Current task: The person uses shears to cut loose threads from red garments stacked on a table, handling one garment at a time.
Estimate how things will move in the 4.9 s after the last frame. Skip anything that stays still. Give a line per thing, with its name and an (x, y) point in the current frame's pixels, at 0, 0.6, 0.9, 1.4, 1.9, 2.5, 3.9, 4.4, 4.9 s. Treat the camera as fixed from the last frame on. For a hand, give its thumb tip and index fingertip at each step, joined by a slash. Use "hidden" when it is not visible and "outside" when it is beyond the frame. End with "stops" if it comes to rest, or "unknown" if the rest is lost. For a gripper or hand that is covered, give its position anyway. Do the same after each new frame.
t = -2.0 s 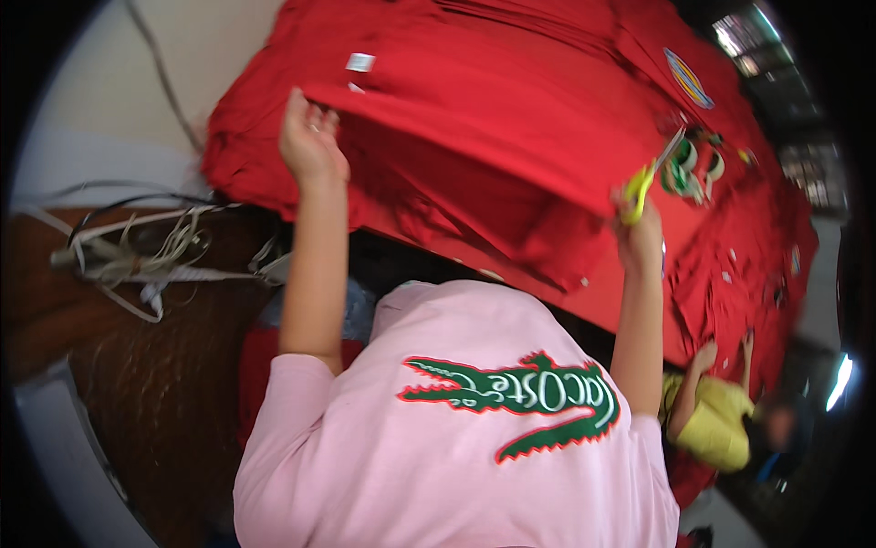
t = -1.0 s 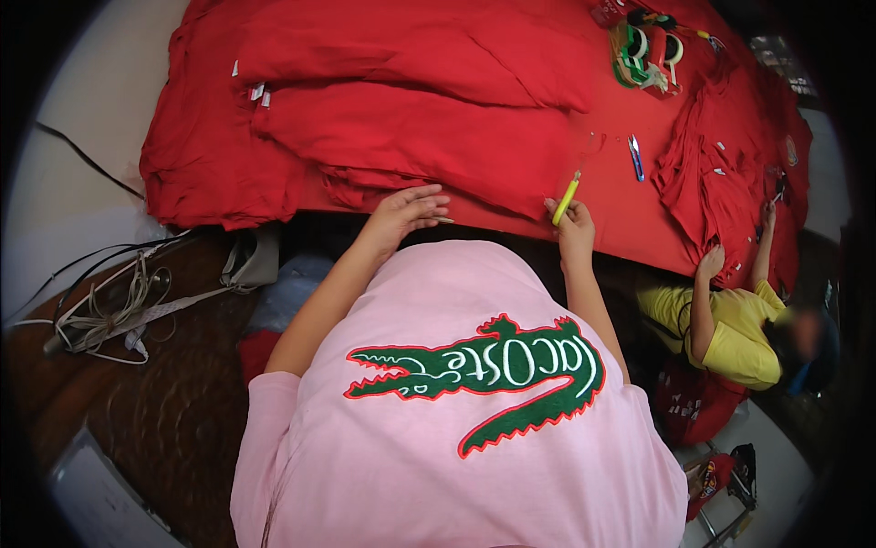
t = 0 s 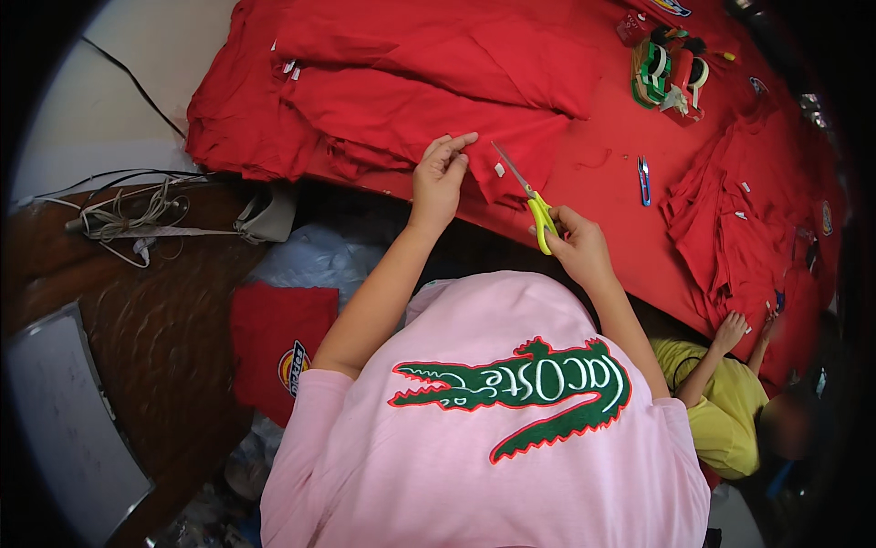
yellow-handled shears: (532, 199) (519, 197) (513, 194) (511, 190) (508, 191) (502, 185) (488, 162) (489, 137) (502, 162)
red T-shirt: (424, 121) (428, 117) (428, 117) (426, 114) (424, 114) (422, 113) (406, 115) (396, 106) (396, 106)
left hand: (470, 161)/(468, 140) (490, 183)/(467, 131) (486, 182)/(458, 128) (477, 173)/(453, 132) (474, 172)/(443, 133) (468, 172)/(434, 129) (451, 169)/(415, 136) (414, 125)/(393, 104) (278, 137)/(271, 127)
right hand: (543, 234)/(549, 221) (527, 230)/(540, 216) (526, 226)/(535, 212) (527, 223)/(535, 212) (528, 221)/(531, 214) (519, 214)/(525, 209) (488, 195)/(503, 183) (491, 158)/(497, 145) (516, 185)/(519, 168)

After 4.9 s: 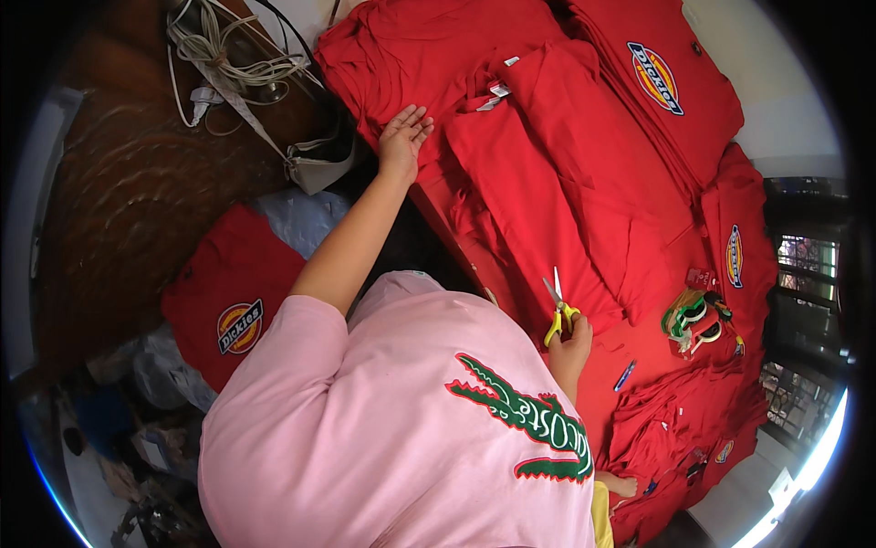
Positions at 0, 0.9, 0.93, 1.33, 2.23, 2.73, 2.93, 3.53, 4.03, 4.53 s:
yellow-handled shears: (561, 307) (598, 325) (600, 318) (536, 181) (531, 168) (599, 233) (631, 330) (576, 376) (591, 386) (604, 387)
left hand: (416, 123)/(415, 105) (467, 122)/(465, 112) (472, 122)/(472, 112) (487, 124)/(493, 120) (479, 114)/(488, 112) (458, 111)/(466, 110) (434, 120)/(436, 114) (493, 122)/(489, 81) (502, 132)/(490, 70) (500, 124)/(493, 72)
right hand: (557, 329)/(570, 321) (575, 324)/(587, 326) (577, 317)/(591, 319) (537, 219)/(554, 212) (539, 200)/(552, 191) (579, 238)/(590, 242) (611, 322)/(612, 331) (556, 365)/(563, 367) (569, 376)/(575, 380) (580, 378)/(584, 380)

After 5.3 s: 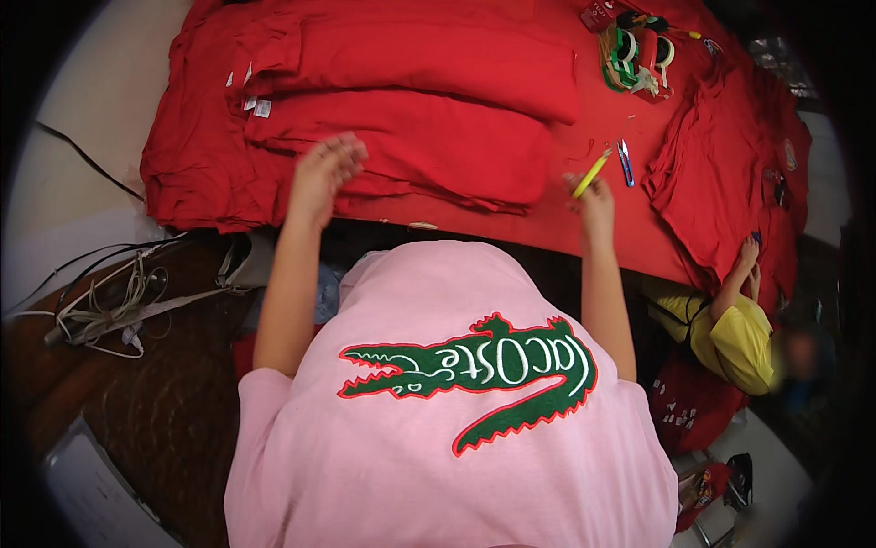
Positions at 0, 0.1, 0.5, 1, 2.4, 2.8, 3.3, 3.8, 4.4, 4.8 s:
yellow-handled shears: (595, 169) (569, 179) (589, 146) (580, 172) (542, 212) (527, 210) (512, 202) (507, 200) (499, 198) (484, 187)
red T-shirt: (418, 137) (418, 137) (412, 136) (430, 150) (426, 150) (416, 143) (418, 140) (415, 135) stops
left hand: (345, 146)/(351, 135) (376, 179)/(384, 171) (442, 174)/(441, 176) (451, 195)/(436, 190) (485, 208)/(466, 194) (485, 203)/(465, 172) (486, 204)/(452, 162) (469, 193)/(436, 157) (452, 185)/(417, 157) (452, 187)/(411, 154)
right hand: (571, 173)/(580, 173) (544, 188)/(555, 187) (559, 177)/(563, 165) (561, 199)/(560, 200) (552, 243)/(555, 233) (549, 238)/(559, 221) (532, 232)/(536, 214) (527, 227)/(535, 213) (519, 223)/(517, 211) (509, 212)/(510, 201)

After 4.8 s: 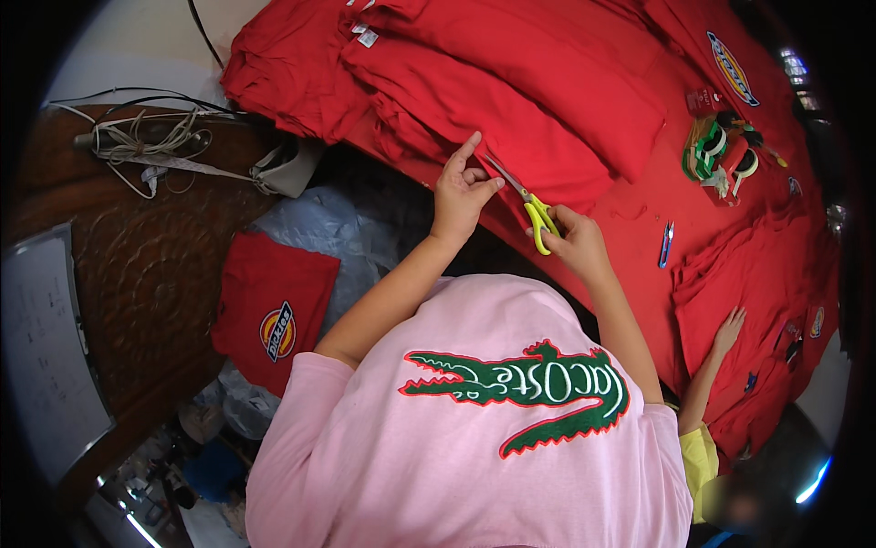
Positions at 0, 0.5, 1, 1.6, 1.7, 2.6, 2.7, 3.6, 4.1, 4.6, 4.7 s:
yellow-handled shears: (528, 199) (520, 189) (517, 191) (511, 183) (513, 184) (505, 174) (500, 165) (485, 143) (466, 126) (459, 123) (455, 116)
red T-shirt: (486, 116) (482, 110) (479, 108) (474, 106) (476, 107) (472, 104) (472, 103) (463, 94) (460, 89) stops
left hand: (500, 183)/(478, 137) (490, 171)/(471, 127) (481, 161)/(459, 120) (470, 153)/(460, 119) (475, 155)/(471, 124) (465, 148)/(446, 105) (464, 148)/(444, 103) (448, 126)/(428, 85) (436, 117)/(410, 73) (420, 104)/(401, 71) (420, 102)/(398, 67)
right hand: (541, 232)/(546, 223) (529, 224)/(540, 215) (526, 220)/(531, 213) (520, 217)/(534, 210) (521, 219)/(535, 210) (513, 204)/(526, 197) (507, 197)/(523, 190) (496, 173)/(507, 166) (479, 156)/(494, 147) (475, 150)/(485, 144) (468, 144)/(480, 136)

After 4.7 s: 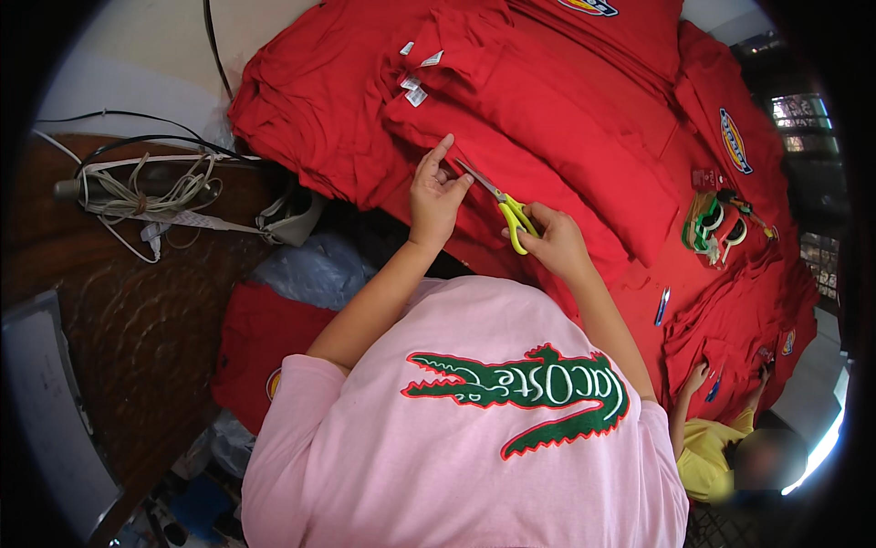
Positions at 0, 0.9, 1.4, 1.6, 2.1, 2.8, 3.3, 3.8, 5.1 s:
yellow-handled shears: (502, 199) (484, 174) (478, 165) (478, 166) (467, 157) (476, 171) (506, 208) (643, 295) (601, 283)
red T-shirt: (513, 170) (511, 166) (508, 162) (508, 161) (505, 159) (503, 157) (501, 166) (509, 194) (566, 145)
left hand: (469, 181)/(450, 138) (464, 170)/(431, 123) (449, 157)/(419, 117) (447, 156)/(419, 117) (438, 148)/(412, 113) (439, 145)/(375, 96) (432, 145)/(381, 94) (376, 128)/(368, 110) (497, 229)/(501, 221)
right hand: (516, 232)/(523, 221) (507, 207)/(515, 201) (497, 200)/(506, 191) (497, 199)/(501, 194) (490, 192)/(498, 184) (482, 210)/(498, 184) (530, 235)/(535, 212) (617, 303)/(625, 302) (589, 294)/(594, 287)

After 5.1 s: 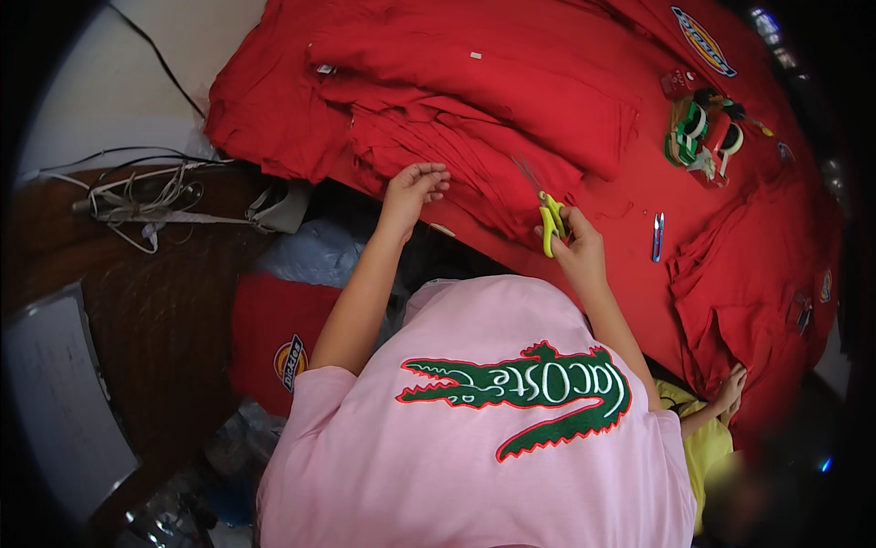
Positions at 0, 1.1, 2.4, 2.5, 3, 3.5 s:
yellow-handled shears: (546, 203) (650, 84) (633, 225) stops
red T-shirt: (486, 75) (502, 28) (525, 52) stops
red T-shirt: (458, 151) (458, 151) (457, 120) (460, 118) (446, 115) (445, 121)
left hand: (434, 174)/(439, 167) outside (512, 212)/(512, 185) (513, 210)/(511, 180) (508, 206)/(508, 179) (511, 191)/(510, 162)
right hand: (552, 226)/(558, 217) (640, 101)/(658, 102) (688, 179)/(688, 182) (713, 172)/(714, 177) (717, 162)/(718, 162) (716, 173)/(731, 181)

